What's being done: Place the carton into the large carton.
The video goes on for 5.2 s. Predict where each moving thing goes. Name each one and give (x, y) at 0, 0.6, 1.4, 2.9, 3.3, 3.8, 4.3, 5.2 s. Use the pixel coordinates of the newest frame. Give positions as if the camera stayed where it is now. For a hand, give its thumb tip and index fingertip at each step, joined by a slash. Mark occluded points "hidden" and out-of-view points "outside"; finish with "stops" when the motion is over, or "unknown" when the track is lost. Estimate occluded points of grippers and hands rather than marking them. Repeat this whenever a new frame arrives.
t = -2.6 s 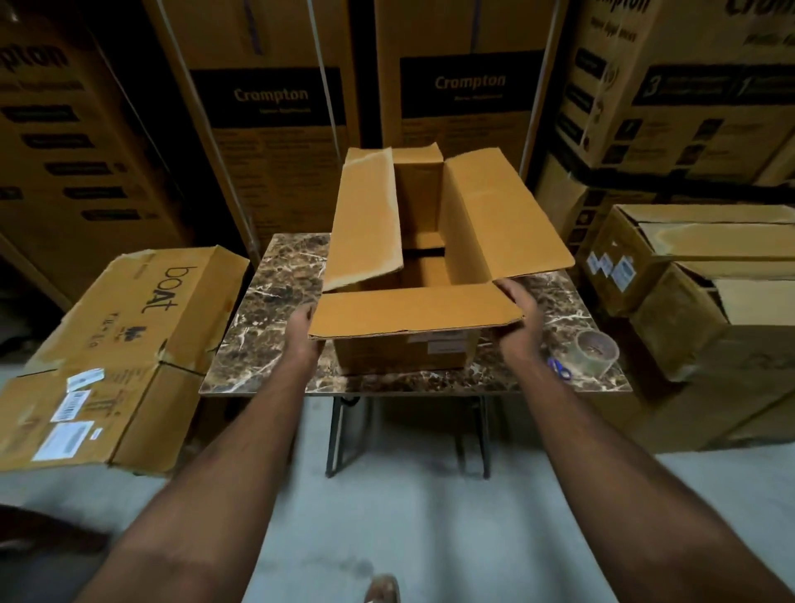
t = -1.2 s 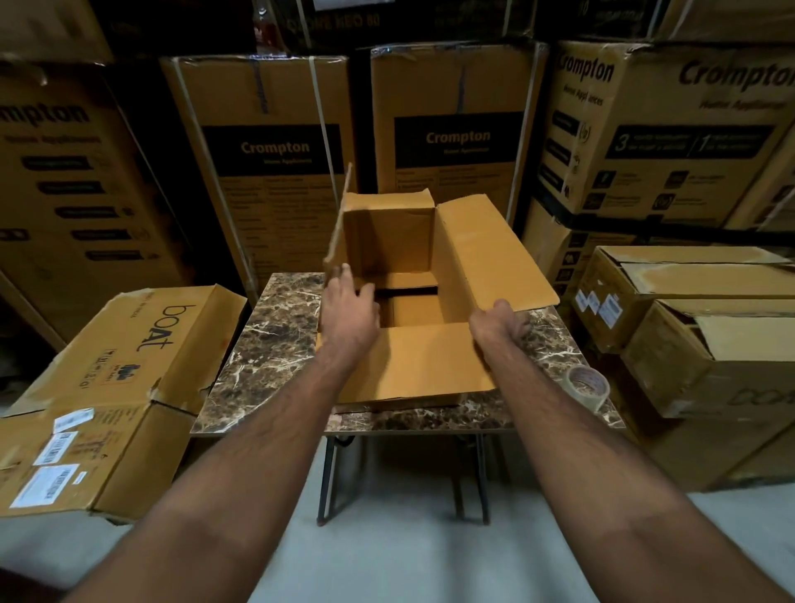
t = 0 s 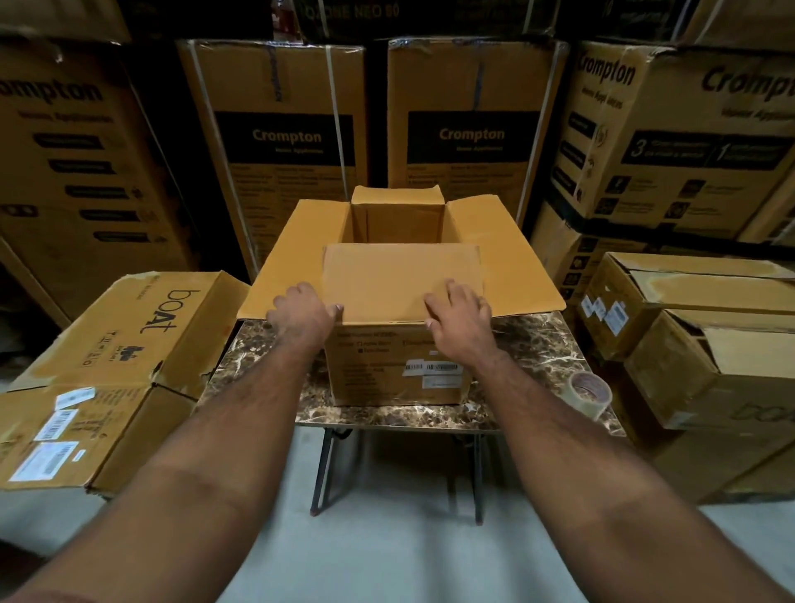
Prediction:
brown boAt carton with orange inner flaps: (397, 292) (387, 291) (400, 270) (396, 283) (392, 287) (379, 294) (392, 296) (417, 286)
left hand: (339, 304)/(302, 295) (369, 281)/(356, 279) (393, 223)/(383, 216) (368, 243)/(359, 237) (343, 247)/(326, 235) (308, 221)/(305, 223) (382, 247)/(369, 261) (373, 260)/(354, 283)
right hand: (428, 319)/(427, 292) (412, 288)/(422, 280) (411, 205)/(425, 195) (427, 241)/(432, 238) (447, 248)/(465, 240) (482, 231)/(486, 228) (429, 233)/(431, 243) (462, 261)/(483, 266)

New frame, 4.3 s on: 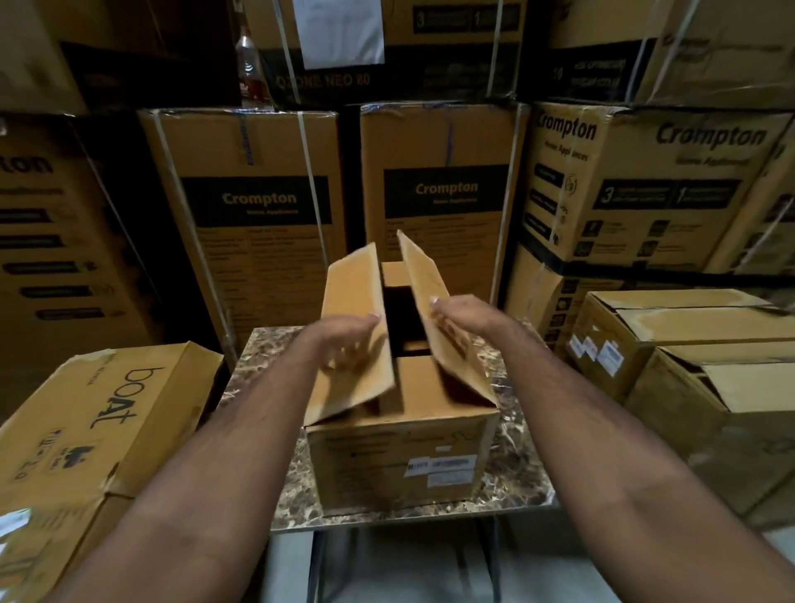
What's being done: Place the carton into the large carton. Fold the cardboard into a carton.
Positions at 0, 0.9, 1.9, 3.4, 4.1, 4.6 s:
brown boAt carton with orange inner flaps: (400, 379) (424, 364) (782, 346) outside outside outside
left hand: (379, 321)/(363, 334) (368, 333)/(346, 358) (703, 294)/(660, 307) outside (753, 329)/(730, 337) (479, 496)/(449, 492)
right hand: (429, 302)/(431, 311) (467, 329)/(487, 332) outside outside (770, 311)/(752, 300) (487, 483)/(462, 451)

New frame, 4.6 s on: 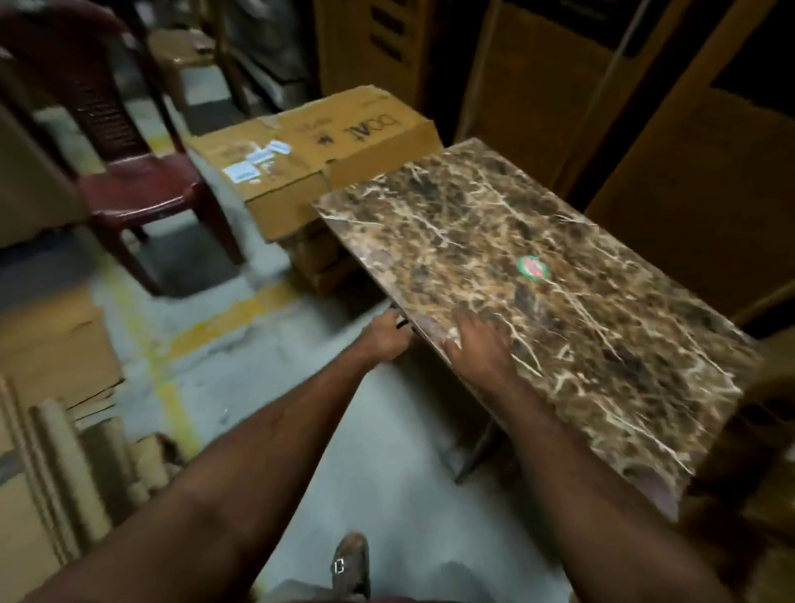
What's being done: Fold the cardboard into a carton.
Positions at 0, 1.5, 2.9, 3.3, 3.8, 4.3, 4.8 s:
foldable boAt cardboard carton with three white labels: (317, 149) (196, 68) outside outside (305, 72) (297, 117) (306, 137)
left hand: (419, 330)/(412, 316) (202, 162)/(216, 175) outside outside (320, 95)/(343, 102) (290, 139)/(300, 147) (285, 174)/(290, 177)
right hand: (443, 340)/(455, 310) (194, 199)/(223, 172) (298, 69)/(295, 13) (347, 26)/outside (346, 164)/(363, 124) (328, 245)/(341, 212) (301, 258)/(348, 252)

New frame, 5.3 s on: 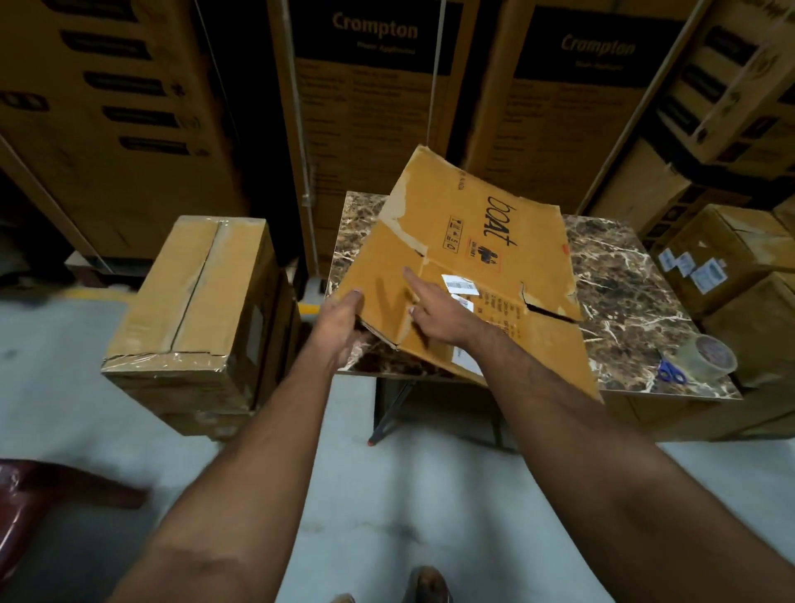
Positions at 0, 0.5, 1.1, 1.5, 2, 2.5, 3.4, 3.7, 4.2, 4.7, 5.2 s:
foldable boAt cardboard carton with three white labels: (466, 274) (436, 197) (482, 211) (473, 218) (487, 232) (507, 241) (499, 233) (498, 236) (494, 240) (484, 243) (471, 202)
left hand: (360, 292)/(368, 286) (386, 92)/(393, 82) (489, 119)/(481, 130) (466, 123)/(476, 144) (420, 121)/(418, 138) (435, 133)/(430, 148) (408, 165)/(364, 134) (434, 228)/(420, 207) (464, 241)/(448, 226) (478, 174)/(458, 158) (460, 128)/(446, 112)
right hand: (412, 306)/(408, 267) (397, 176)/(456, 68) (495, 166)/(523, 115) (503, 187)/(509, 171) (534, 157)/(554, 143) (554, 164)/(572, 175) (523, 237)/(536, 190) (515, 241)/(515, 222) (514, 214)/(518, 202) (501, 164)/(520, 149) (502, 105)/(529, 63)

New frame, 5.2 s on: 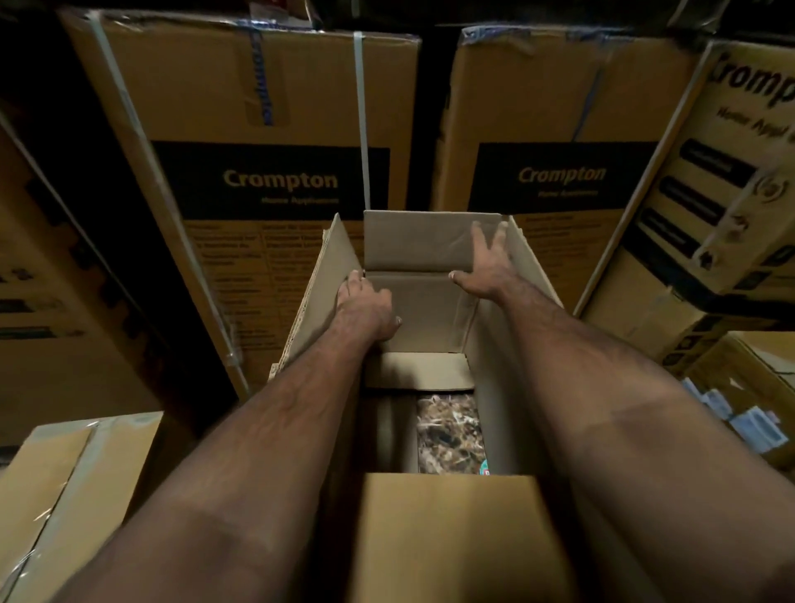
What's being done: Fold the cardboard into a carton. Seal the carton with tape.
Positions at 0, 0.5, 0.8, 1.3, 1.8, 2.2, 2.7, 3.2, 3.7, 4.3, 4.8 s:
foldable boAt cardboard carton with three white labels: (429, 416) (426, 420) (430, 426) (424, 426) (405, 419) (407, 429) (398, 441) (408, 427) (422, 436) (389, 426) (425, 447)
left hand: (399, 319)/(379, 291) (391, 276)/(369, 267) (397, 294)/(396, 281) (397, 329)/(384, 307) (351, 323)/(327, 290) (388, 376)/(364, 367) (444, 472)/(382, 446) (478, 520)/(421, 445) (486, 527)/(435, 462) (552, 554)/(549, 524) outside
right hand: (453, 278)/(479, 224) (468, 223)/(474, 226) (467, 282)/(475, 278) (468, 328)/(470, 308) (527, 316)/(547, 263) (545, 333)/(540, 321) (525, 421)/(501, 404) (481, 509)/(480, 431) (506, 556)/(495, 490) (596, 588)/(571, 534) outside

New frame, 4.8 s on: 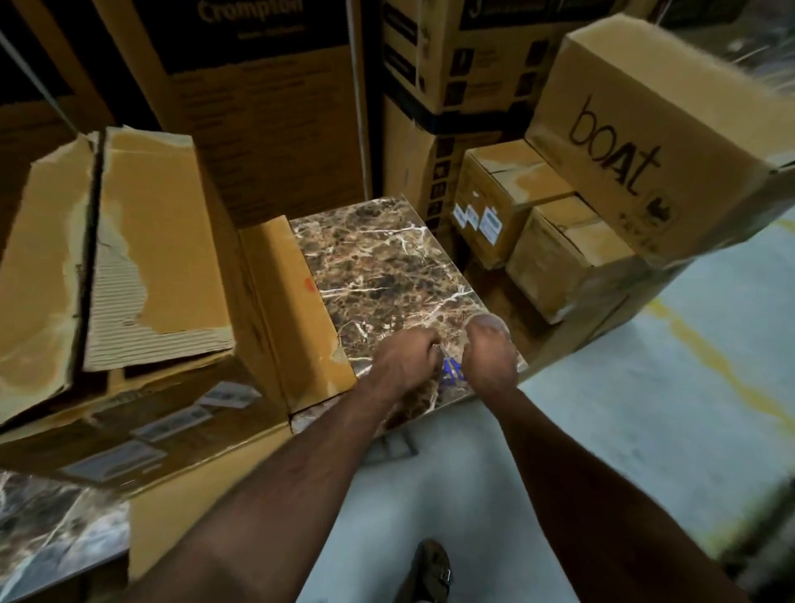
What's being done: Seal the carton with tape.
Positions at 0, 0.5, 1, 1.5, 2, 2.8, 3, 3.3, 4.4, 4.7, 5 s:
roll of clear tape: (487, 329) (460, 304) (316, 167) (19, 141) outside (86, 128) (95, 131) (102, 127) (119, 142) (119, 146) (121, 153)
left hand: (433, 344)/(434, 340) (433, 310)/(430, 303) (279, 158)/(274, 155) (37, 106)/(40, 117) (21, 101)/(31, 112) (106, 130)/(110, 136) (116, 140)/(112, 143) (121, 120)/(122, 127) (137, 128)/(138, 139) (129, 126)/(131, 136) (133, 133)/(135, 143)
right hand: (470, 348)/(468, 327) (454, 320)/(450, 315) (311, 183)/(306, 171) (62, 178)/(93, 173) (35, 166)/(54, 143) (116, 173)/(124, 154) (120, 177)/(132, 163) (121, 157)/(138, 152) (109, 152)/(135, 155) stops

